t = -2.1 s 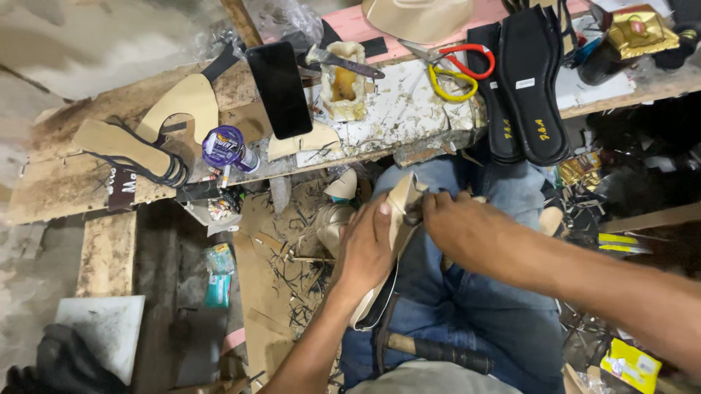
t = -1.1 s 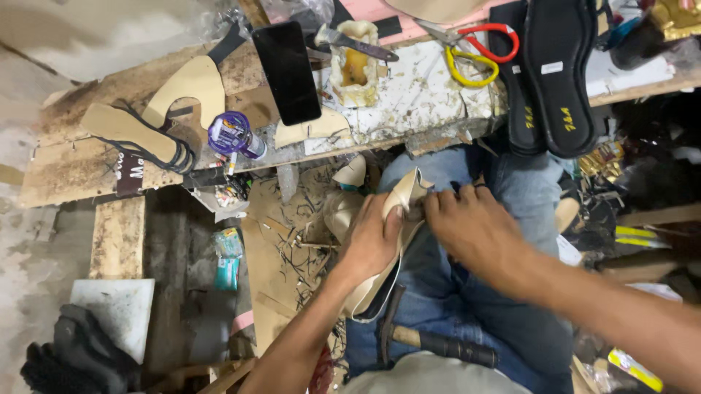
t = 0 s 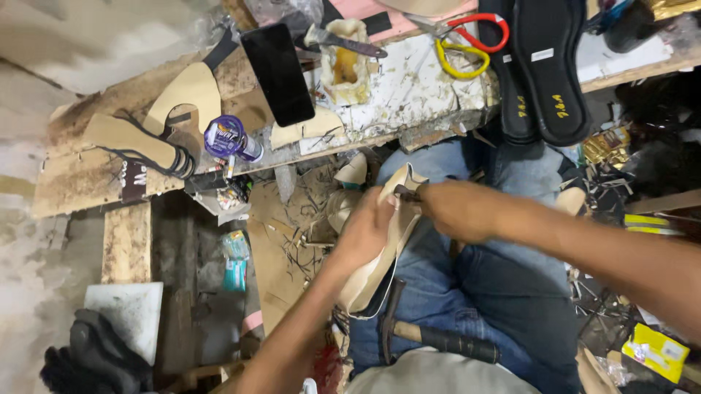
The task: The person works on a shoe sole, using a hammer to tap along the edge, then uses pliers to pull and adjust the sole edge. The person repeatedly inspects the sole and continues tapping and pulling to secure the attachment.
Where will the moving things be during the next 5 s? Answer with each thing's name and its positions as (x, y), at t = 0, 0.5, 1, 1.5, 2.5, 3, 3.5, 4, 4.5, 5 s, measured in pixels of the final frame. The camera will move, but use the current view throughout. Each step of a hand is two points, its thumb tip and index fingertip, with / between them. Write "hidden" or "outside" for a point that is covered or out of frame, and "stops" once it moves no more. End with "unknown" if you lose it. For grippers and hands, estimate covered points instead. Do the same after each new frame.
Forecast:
beige shoe on a last: (379, 243) (378, 248) (371, 252) (378, 254) (369, 249) (415, 193) (385, 205) (396, 213) (409, 214) (400, 227)
metal lasting pliers: (413, 196) (414, 201) (408, 205) (430, 199) (414, 196) (441, 162) (396, 179) (416, 187) (437, 210) (422, 221)
left hand: (392, 197)/(387, 193) (395, 196)/(391, 194) (389, 193)/(398, 196) (403, 198)/(401, 189) (395, 184)/(401, 179) (411, 157)/(410, 119) (373, 161)/(387, 131) (384, 174)/(392, 135) (402, 202)/(403, 164) (389, 202)/(396, 167)
right hand: (422, 209)/(434, 207) (445, 226)/(435, 194) (422, 221)/(425, 213) (423, 210)/(430, 213) (417, 210)/(425, 202) (468, 176)/(455, 156) (428, 184)/(425, 168) (436, 197)/(448, 188) (428, 229)/(445, 219) (432, 231)/(445, 221)

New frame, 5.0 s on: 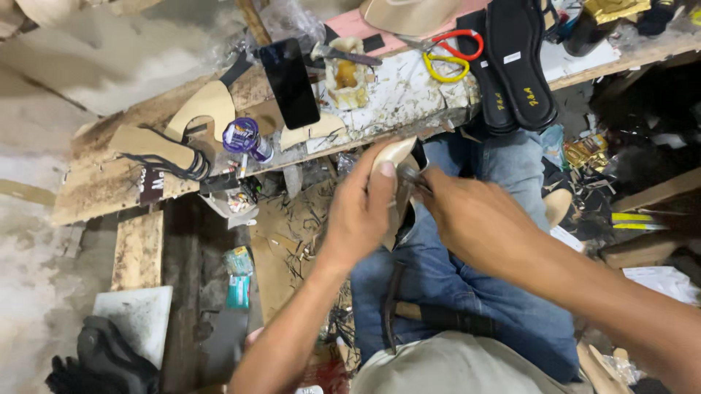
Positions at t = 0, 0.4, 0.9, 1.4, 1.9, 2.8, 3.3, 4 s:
beige shoe on a last: (399, 193) (417, 190) (378, 195) (465, 165) (478, 195) (486, 219) (486, 216) (480, 223)
metal lasting pliers: (417, 183) (453, 201) (424, 203) hidden hidden (524, 336) (524, 336) hidden
black-handled cobbler's hammer: (429, 314) (429, 314) (429, 314) (427, 318) (462, 272) (543, 182) (547, 194) (549, 253)
left hand: (388, 168)/(393, 143) (420, 190)/(421, 155) (363, 177)/(365, 152) (456, 101)/(462, 86) (473, 140)/(487, 142) (451, 151)/(493, 153) (474, 147)/(507, 149) (453, 151)/(497, 161)
right hand: (427, 200)/(438, 192) (455, 225)/(482, 251) (431, 229)/(425, 199) (461, 320)/(469, 311) (462, 278)/(450, 260) (529, 192)/(549, 194) (537, 220)/(537, 198) (527, 259)/(539, 243)

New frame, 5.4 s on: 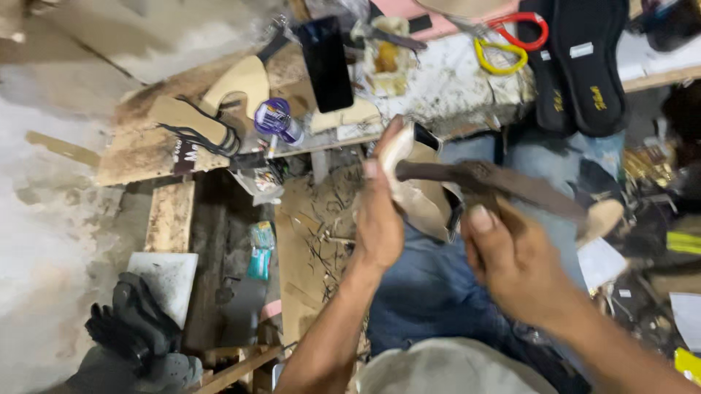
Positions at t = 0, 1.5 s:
beige shoe on a last: (421, 186) (443, 228)
black-handled cobbler's hammer: (484, 195) (461, 330)
left hand: (369, 162)/(398, 123) (396, 173)/(421, 147)
right hand: (482, 210)/(472, 236) (523, 254)/(524, 213)

